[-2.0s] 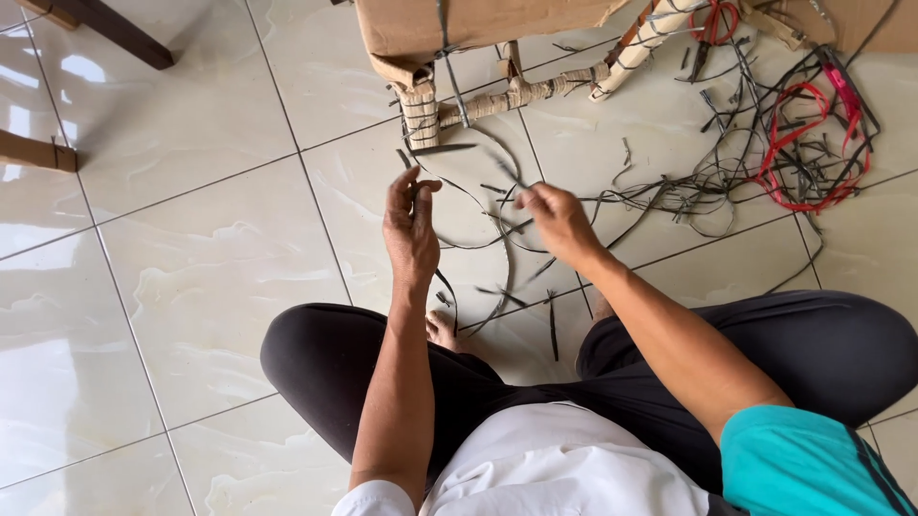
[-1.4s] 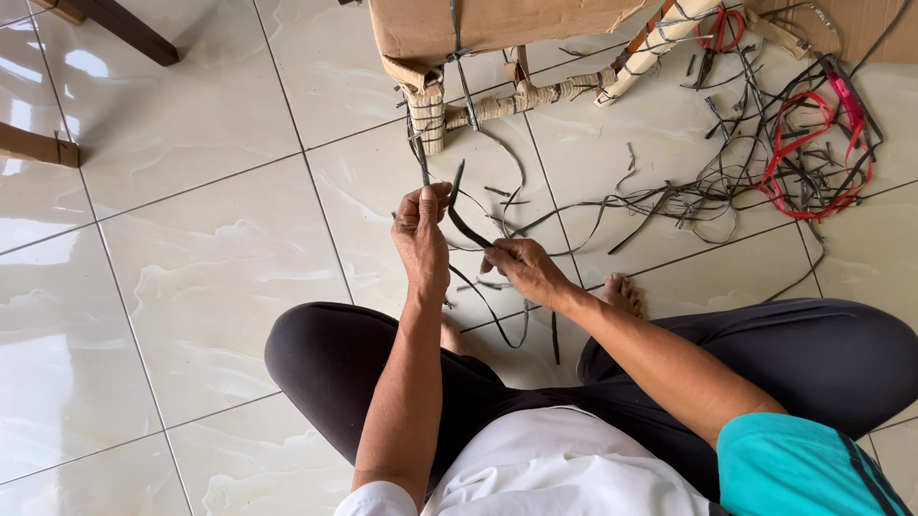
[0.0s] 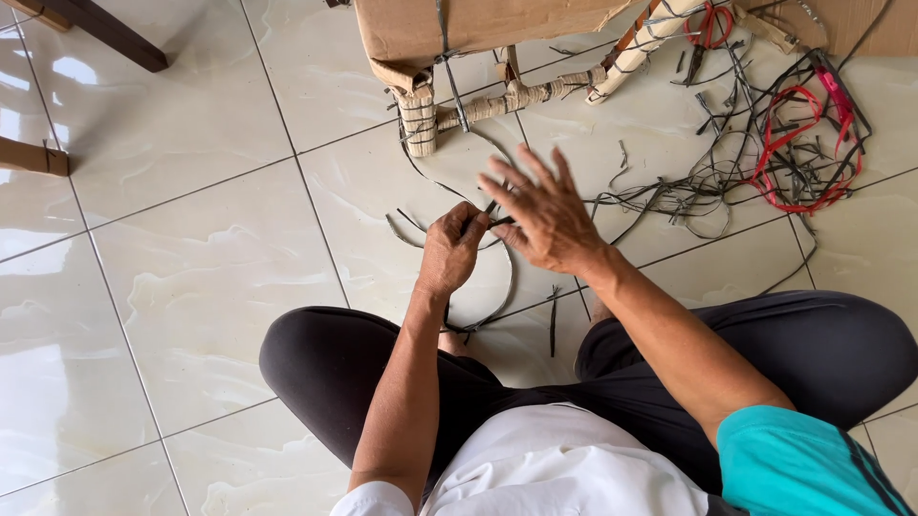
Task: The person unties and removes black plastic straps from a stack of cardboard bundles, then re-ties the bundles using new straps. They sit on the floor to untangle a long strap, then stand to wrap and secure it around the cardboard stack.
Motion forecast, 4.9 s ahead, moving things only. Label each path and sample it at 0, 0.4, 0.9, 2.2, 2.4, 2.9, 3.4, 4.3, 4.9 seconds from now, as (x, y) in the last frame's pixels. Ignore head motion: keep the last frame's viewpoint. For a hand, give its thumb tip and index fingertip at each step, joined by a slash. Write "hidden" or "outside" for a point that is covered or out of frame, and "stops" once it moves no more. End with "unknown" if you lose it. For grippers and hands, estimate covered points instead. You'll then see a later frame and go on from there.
long black plastic strap: (495, 222) (496, 219) (496, 198) (488, 211) (497, 214) (485, 210) (489, 211) (523, 213) (504, 222)
left hand: (485, 219)/(489, 232) (483, 212)/(482, 213) (482, 206)/(478, 211) (487, 210)/(488, 221) (499, 219)/(494, 227) (490, 218)/(485, 222) (493, 219)/(495, 222) (514, 235)/(518, 236) (498, 219)/(497, 227)
right hand: (497, 217)/(486, 174) (507, 203)/(515, 230) (528, 186)/(508, 178) (499, 213)/(498, 217) (501, 210)/(500, 209) (495, 211)/(495, 208) (495, 212)/(494, 208) (532, 184)/(528, 189) (506, 221)/(504, 225)

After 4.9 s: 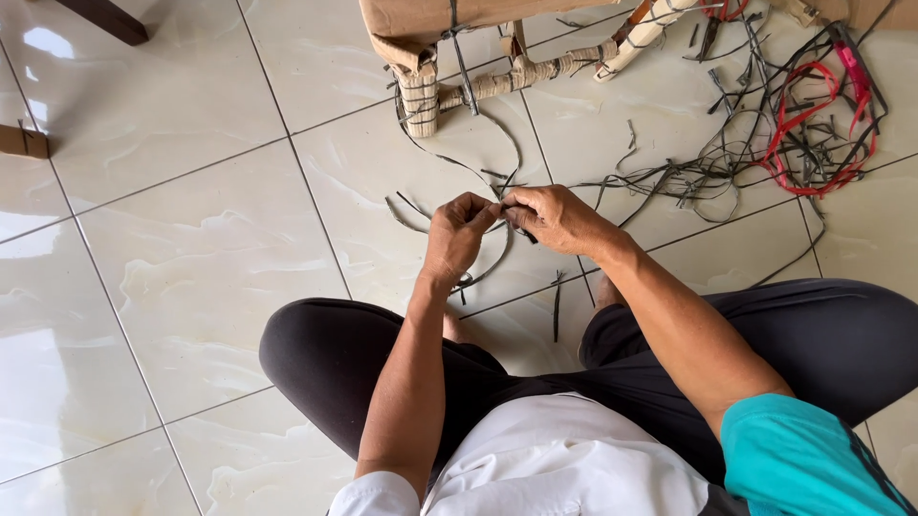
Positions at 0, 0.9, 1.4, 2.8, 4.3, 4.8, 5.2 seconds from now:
long black plastic strap: (505, 214) (503, 163) (422, 225) (496, 137) (562, 195) (524, 116) outside
left hand: (499, 210)/(498, 218) (449, 183)/(449, 192) (384, 161)/(391, 167) (376, 156)/(393, 182) (574, 211)/(580, 187) (543, 121)/(574, 96) outside
right hand: (506, 212)/(505, 217) (563, 135)/(569, 154) (456, 275)/(460, 242) (651, 126)/(643, 135) (629, 115)/(606, 119) (551, 184)/(542, 192) outside

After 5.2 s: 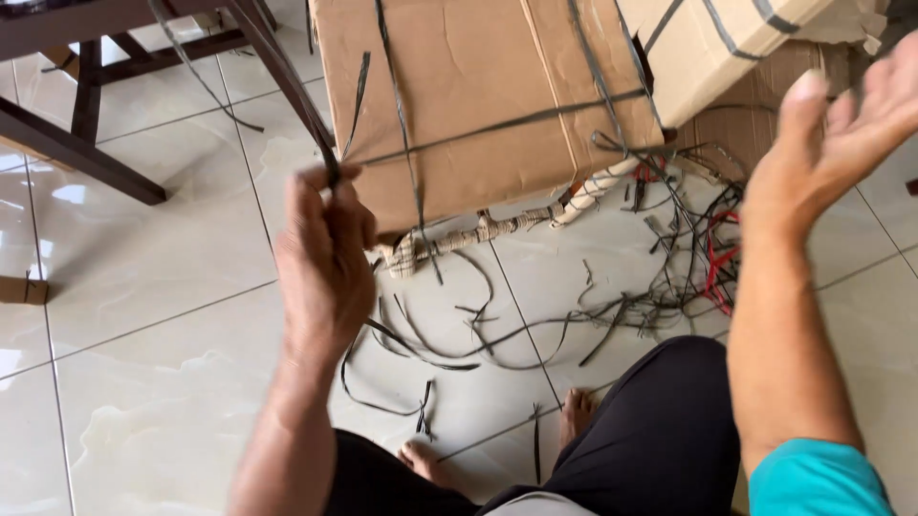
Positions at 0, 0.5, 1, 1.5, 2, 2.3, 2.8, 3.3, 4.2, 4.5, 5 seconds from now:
long black plastic strap: (323, 143) (273, 212) outside outside outside (384, 22) outside (521, 44) (570, 113) (587, 114) (615, 116)
cardboard-wrapped chair: (516, 93) (516, 93) (600, 29) (601, 67) (605, 73) (603, 62) (601, 51) (578, 3) (489, 45) (558, 51) (535, 10)
left hand: (349, 191)/(359, 174) outside outside outside outside outside (558, 122)/(564, 43) (500, 172)/(482, 138) (442, 179)/(439, 151) (449, 179)/(446, 155) (414, 241)/(399, 202)
right hand: (798, 98)/(910, 59) (792, 6)/outside (770, 8)/outside (792, 28)/outside (794, 29)/outside (777, 16)/outside (757, 16)/outside (717, 162)/(838, 117) (646, 98)/(636, 99) (647, 107)/(629, 107) (711, 98)/(698, 103)

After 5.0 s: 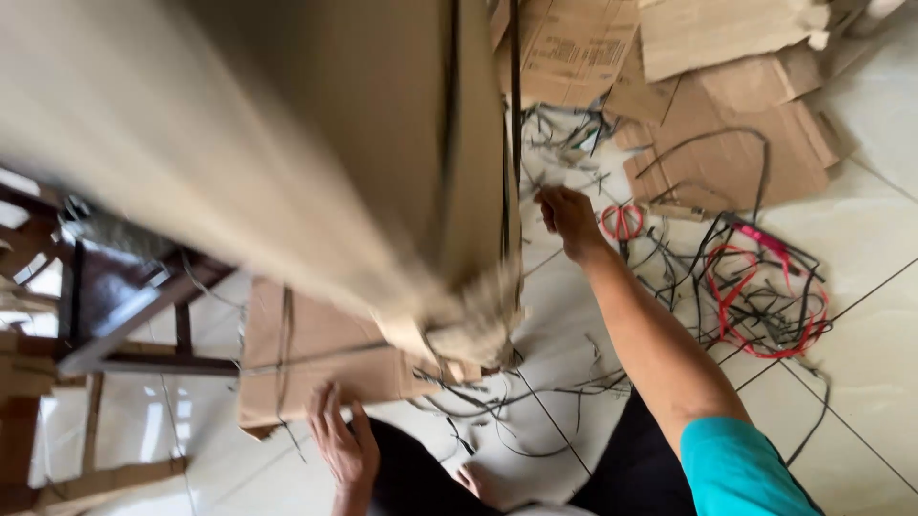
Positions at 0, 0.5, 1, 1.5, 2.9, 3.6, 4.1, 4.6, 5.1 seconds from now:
long black plastic strap: (531, 189) outside (304, 280) (304, 280) (304, 280) (302, 285) (316, 306) (166, 255) (142, 248)
cardboard-wrapped chair: (366, 244) (420, 211) (420, 211) (428, 220) (490, 198) (497, 211) (478, 223) (471, 229) (487, 206)
left hand: (353, 406)/(333, 386) outside outside outside (173, 358)/(196, 341) (225, 326)/(226, 304) (228, 354)/(231, 352) (42, 254)/(40, 250) outside/(0, 235)
right hand: (548, 197)/(541, 204) outside unknown

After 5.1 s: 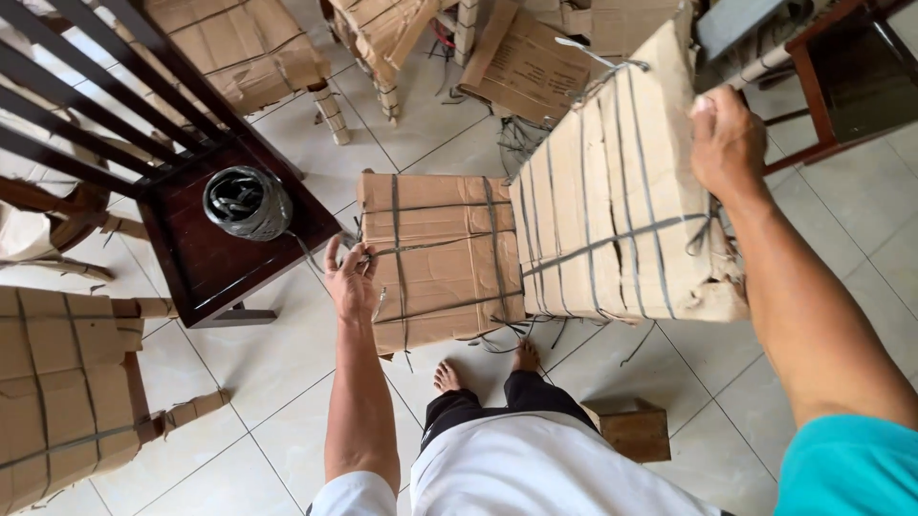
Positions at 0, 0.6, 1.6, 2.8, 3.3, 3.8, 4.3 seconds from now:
long black plastic strap: (409, 248) (373, 233) (365, 171) (584, 66) (718, 111) (670, 86) (681, 146)
cardboard-wrapped chair: (559, 236) (572, 240) (587, 245) (810, 257) (782, 279) (817, 282) (817, 282)
left hand: (355, 251)/(335, 239) (301, 221)/(311, 209) (293, 130)/(322, 128) (661, 91)/(666, 89) (741, 152)/(756, 136) (787, 135)/(743, 170) (785, 132)/(754, 158)
right hand: (705, 107)/(701, 113) (703, 106)/(701, 112) (701, 102)/(700, 110) (774, 85)/(771, 113) outside (845, 104)/(809, 93) (755, 164)/(748, 160)

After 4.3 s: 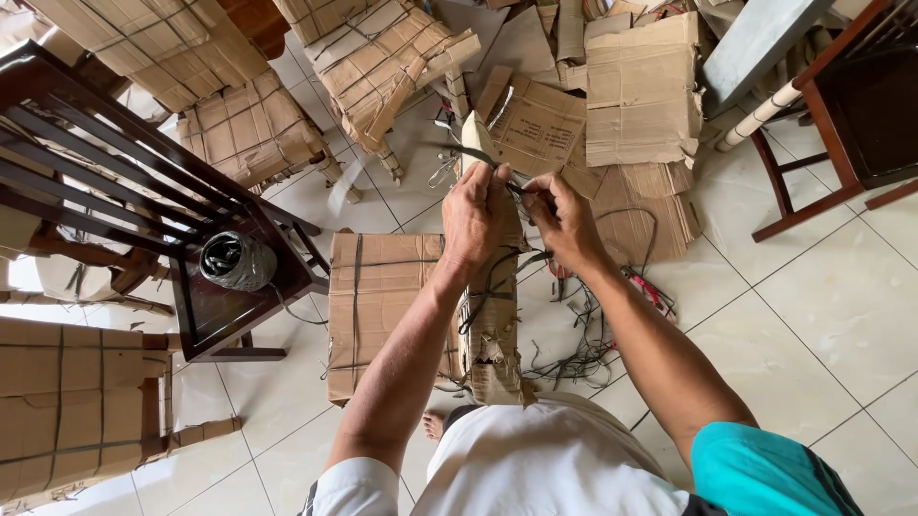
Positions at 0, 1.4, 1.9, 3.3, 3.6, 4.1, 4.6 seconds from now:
long black plastic strap: (509, 182) (537, 191) (537, 185) (524, 157) (538, 177) (554, 179) (532, 163)
left hand: (503, 169)/(498, 192) (523, 181)/(510, 204) (510, 183)/(502, 206) (519, 172)/(517, 159) (516, 195)/(518, 194) (531, 196)/(521, 199) (532, 198)/(520, 202)
right hand: (525, 196)/(524, 193) (562, 176)/(560, 186) (582, 165)/(577, 176) (536, 181)/(532, 194) (542, 180)/(538, 196) (565, 180)/(558, 183) (523, 184)/(528, 178)

